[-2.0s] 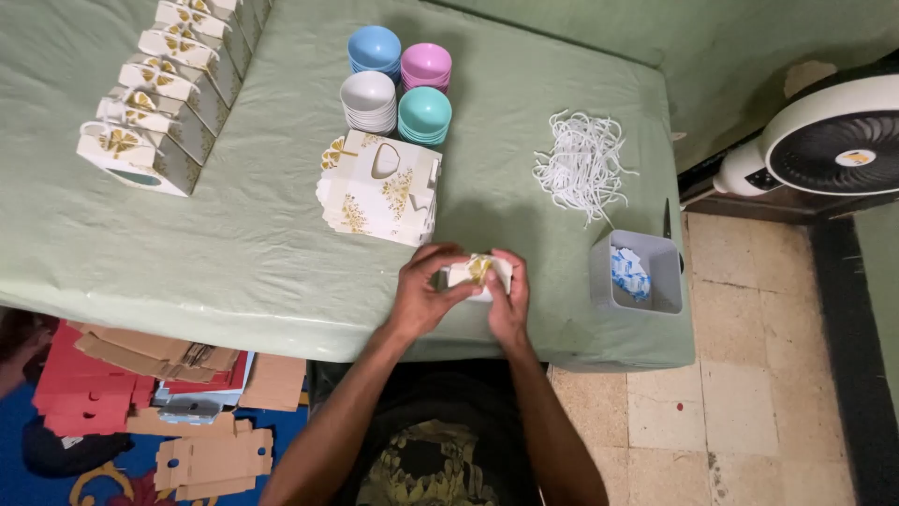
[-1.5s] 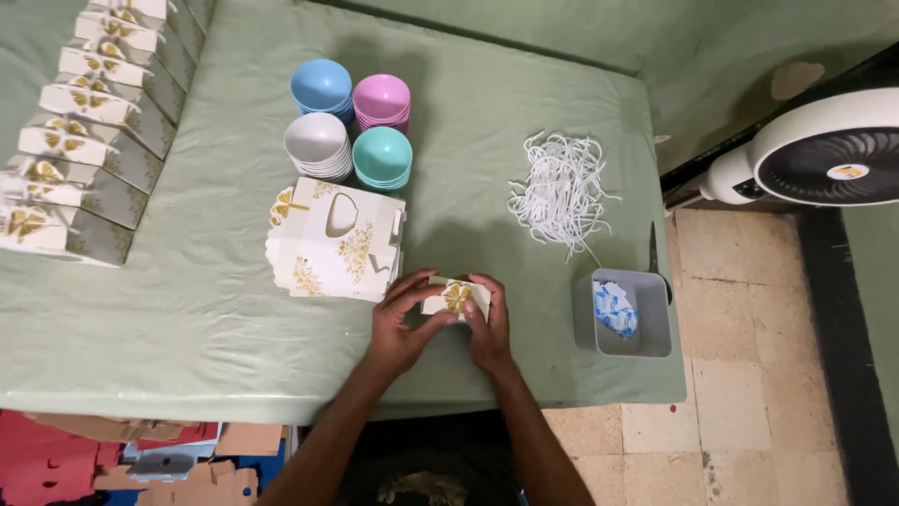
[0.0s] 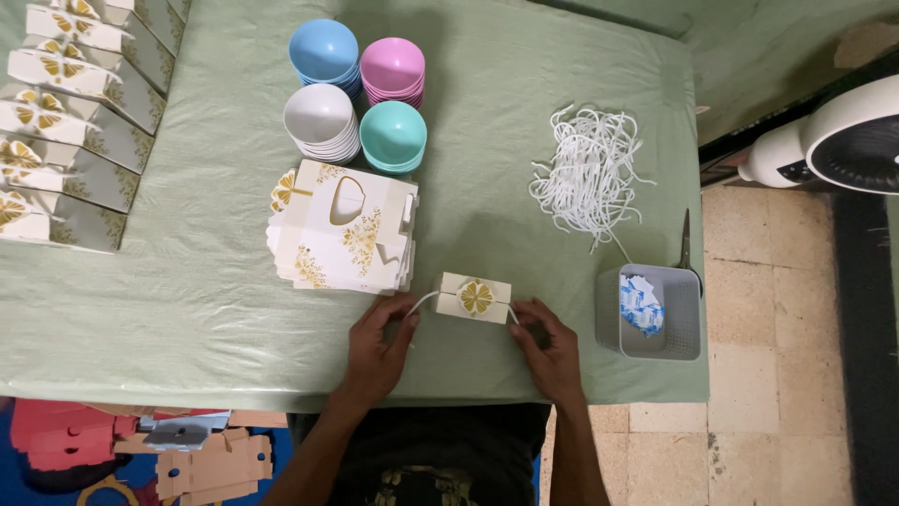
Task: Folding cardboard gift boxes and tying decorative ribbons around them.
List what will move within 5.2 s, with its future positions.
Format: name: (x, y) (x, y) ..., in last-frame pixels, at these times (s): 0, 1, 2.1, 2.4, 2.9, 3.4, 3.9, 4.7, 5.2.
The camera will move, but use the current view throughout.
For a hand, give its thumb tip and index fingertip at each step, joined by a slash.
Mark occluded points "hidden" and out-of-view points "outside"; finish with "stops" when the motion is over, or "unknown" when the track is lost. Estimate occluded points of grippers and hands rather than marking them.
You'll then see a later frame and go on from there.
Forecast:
white cord: (426, 299) (444, 290) (486, 295) stops
left hand: (411, 313)/(415, 295) (438, 302)/(438, 291) (473, 296)/(478, 288) (474, 294)/(479, 288) (477, 294)/(480, 290) (471, 295)/(475, 289) (474, 297)/(478, 289) (477, 296)/(474, 268) (467, 287)/(470, 288)
right hand: (511, 327)/(515, 302) (529, 316)/(529, 302) (489, 294)/(490, 281) (489, 296)/(485, 283) (493, 298)/(491, 282) (537, 292)/(551, 272) (506, 296)/(506, 282) (485, 301)/(486, 294) (487, 297)/(488, 290)

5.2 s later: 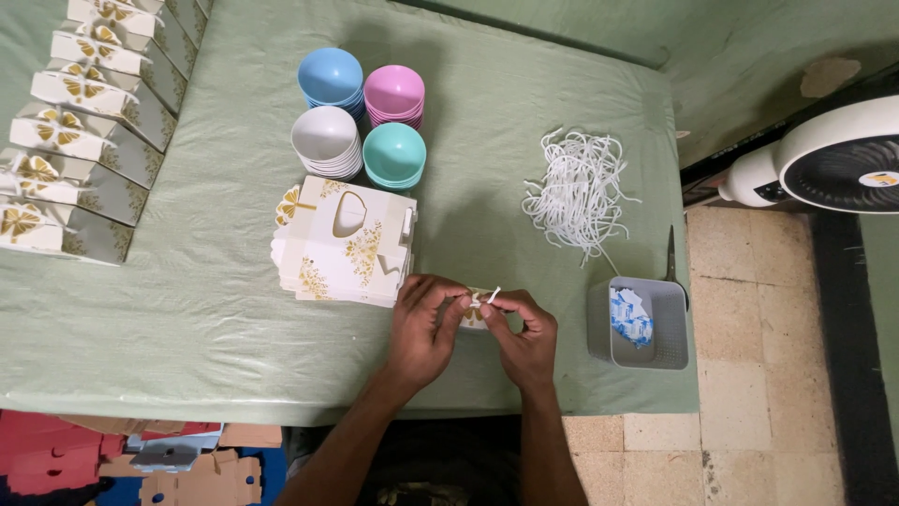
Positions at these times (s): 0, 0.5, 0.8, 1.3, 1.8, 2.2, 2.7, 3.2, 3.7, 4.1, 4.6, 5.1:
right hand: (484, 307)/(485, 300) (483, 302)/(486, 296) (482, 299)/(489, 293) (481, 299)/(489, 291) (476, 304)/(479, 292) (478, 300)/(478, 302) (468, 306)/(473, 304) (486, 303)/(478, 298) (491, 304)/(482, 300) (494, 308)/(483, 303) (490, 306)/(497, 302) (486, 301)/(485, 282)

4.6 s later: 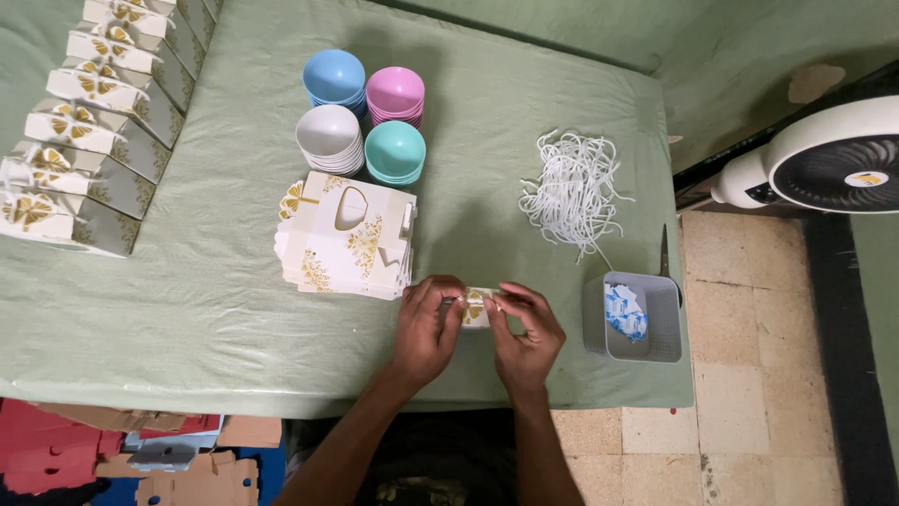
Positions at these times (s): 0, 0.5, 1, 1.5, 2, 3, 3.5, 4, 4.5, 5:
left hand: (463, 299)/(463, 300) (466, 293)/(474, 293) (473, 296)/(482, 288) (475, 299)/(478, 286) (477, 300)/(477, 296) (471, 296)/(471, 296) stops
right hand: (487, 299)/(493, 295) (483, 293)/(482, 275) (486, 298)/(485, 289) (483, 300)/(480, 294) (484, 300)/(481, 293) (470, 301)/(474, 291) (481, 298)/(476, 306) (462, 314)/(477, 316) (465, 308)/(472, 297) (477, 303)/(479, 296)

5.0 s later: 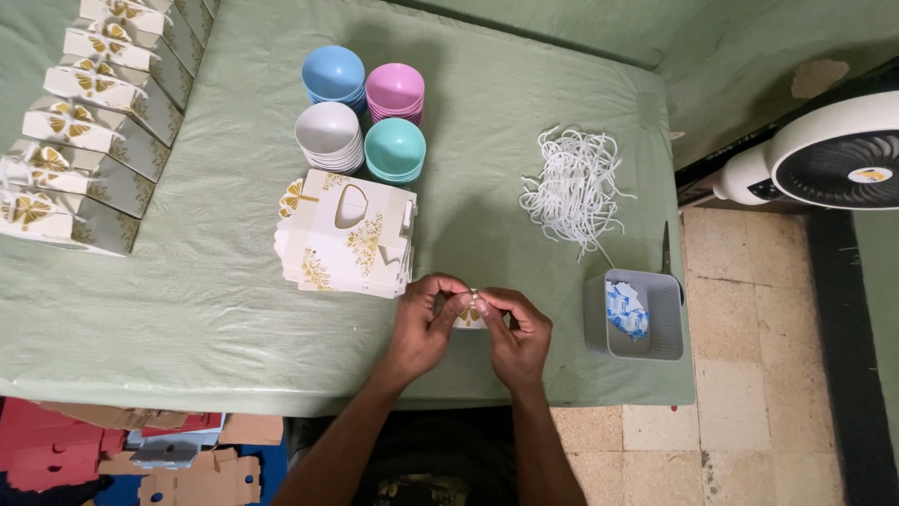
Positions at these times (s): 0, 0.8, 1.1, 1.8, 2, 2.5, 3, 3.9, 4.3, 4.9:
left hand: (468, 293)/(467, 296) (456, 290)/(458, 291) (455, 290)/(459, 291) (466, 334)/(455, 275) (470, 334)/(461, 269) (472, 342)/(479, 283) (466, 341)/(447, 266) (455, 330)/(441, 277) (457, 327)/(431, 276) (465, 368)/(449, 309)
right hand: (477, 301)/(479, 294) (491, 304)/(489, 299) (490, 303)/(490, 298) (476, 313)/(478, 293) (470, 309)/(473, 300) (483, 307)/(486, 310) (502, 306)/(506, 268) (463, 305)/(468, 284) (462, 324)/(485, 282) (478, 317)/(500, 281)

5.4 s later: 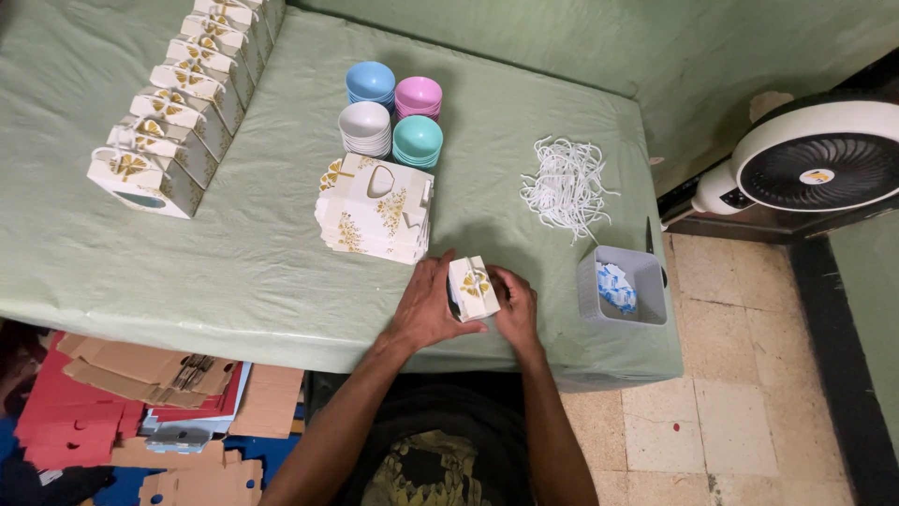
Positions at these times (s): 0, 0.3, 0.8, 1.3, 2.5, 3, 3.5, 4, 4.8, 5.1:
white gift box with gold butterfly: (472, 290) (475, 292) (462, 293) (284, 245) (282, 131) (300, 107) (307, 67) (309, 30) (312, 11) (312, 10)
white cord: (476, 281) (481, 283) (469, 280) (283, 229) (280, 118) (301, 96) (308, 55) (311, 17) outside outside
left hand: (481, 330)/(452, 251) (484, 334)/(455, 246) (478, 329)/(434, 260) (330, 266)/(236, 232) (320, 148)/(249, 135) (328, 132)/(256, 97) (334, 94)/(271, 67) (333, 95)/(298, 75) (333, 97)/(308, 85) (332, 95)/(308, 86)
right hand: (497, 281)/(487, 267) (498, 279)/(487, 272) (490, 282)/(486, 274) (491, 283)/(488, 272) (473, 204)/(466, 195) (372, 88)/(371, 57) (326, 85)/(330, 62) (329, 43)/(332, 25) (329, 24)/outside (329, 21)/outside

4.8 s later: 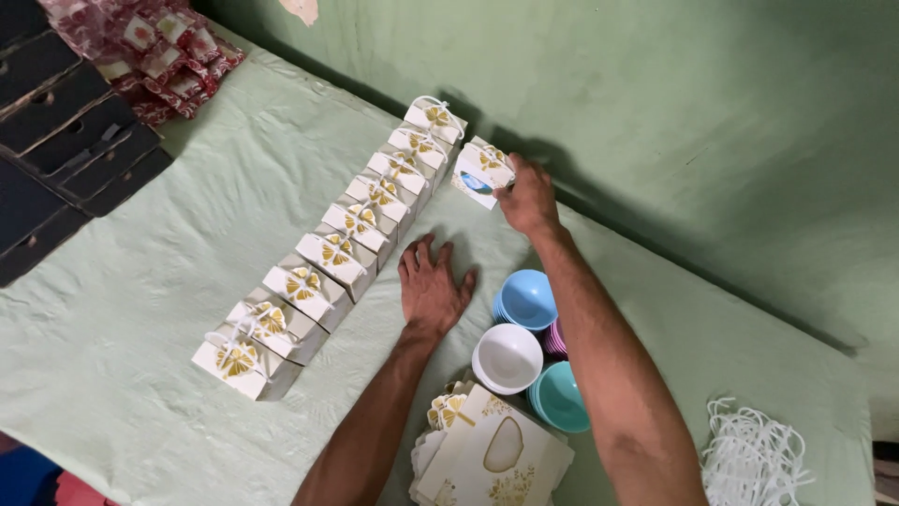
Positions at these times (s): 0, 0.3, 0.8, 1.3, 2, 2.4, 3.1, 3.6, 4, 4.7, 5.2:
flat white and gold box blank: (494, 458) (494, 458) (494, 458) (494, 458) (494, 458) (494, 458) (494, 458) (494, 458) (495, 441) (485, 433) (471, 455)
left hand: (473, 274)/(451, 248) (474, 274)/(451, 250) (472, 274)/(451, 250) (472, 273)/(451, 249) (469, 272)/(452, 247) (453, 272)/(454, 262) (410, 379)/(413, 375) (434, 440)/(415, 410) (461, 443)/(423, 424) (422, 424)/(407, 408) (395, 441)/(398, 429)
right hand: (496, 189)/(512, 158) (497, 183)/(511, 151) (493, 182)/(508, 148) (505, 181)/(516, 151) (538, 203)/(580, 145) (643, 382)/(655, 356) (589, 493)/(602, 471) (560, 488)/(573, 467) outside/(571, 474) outside/(549, 478) outside/(538, 493)

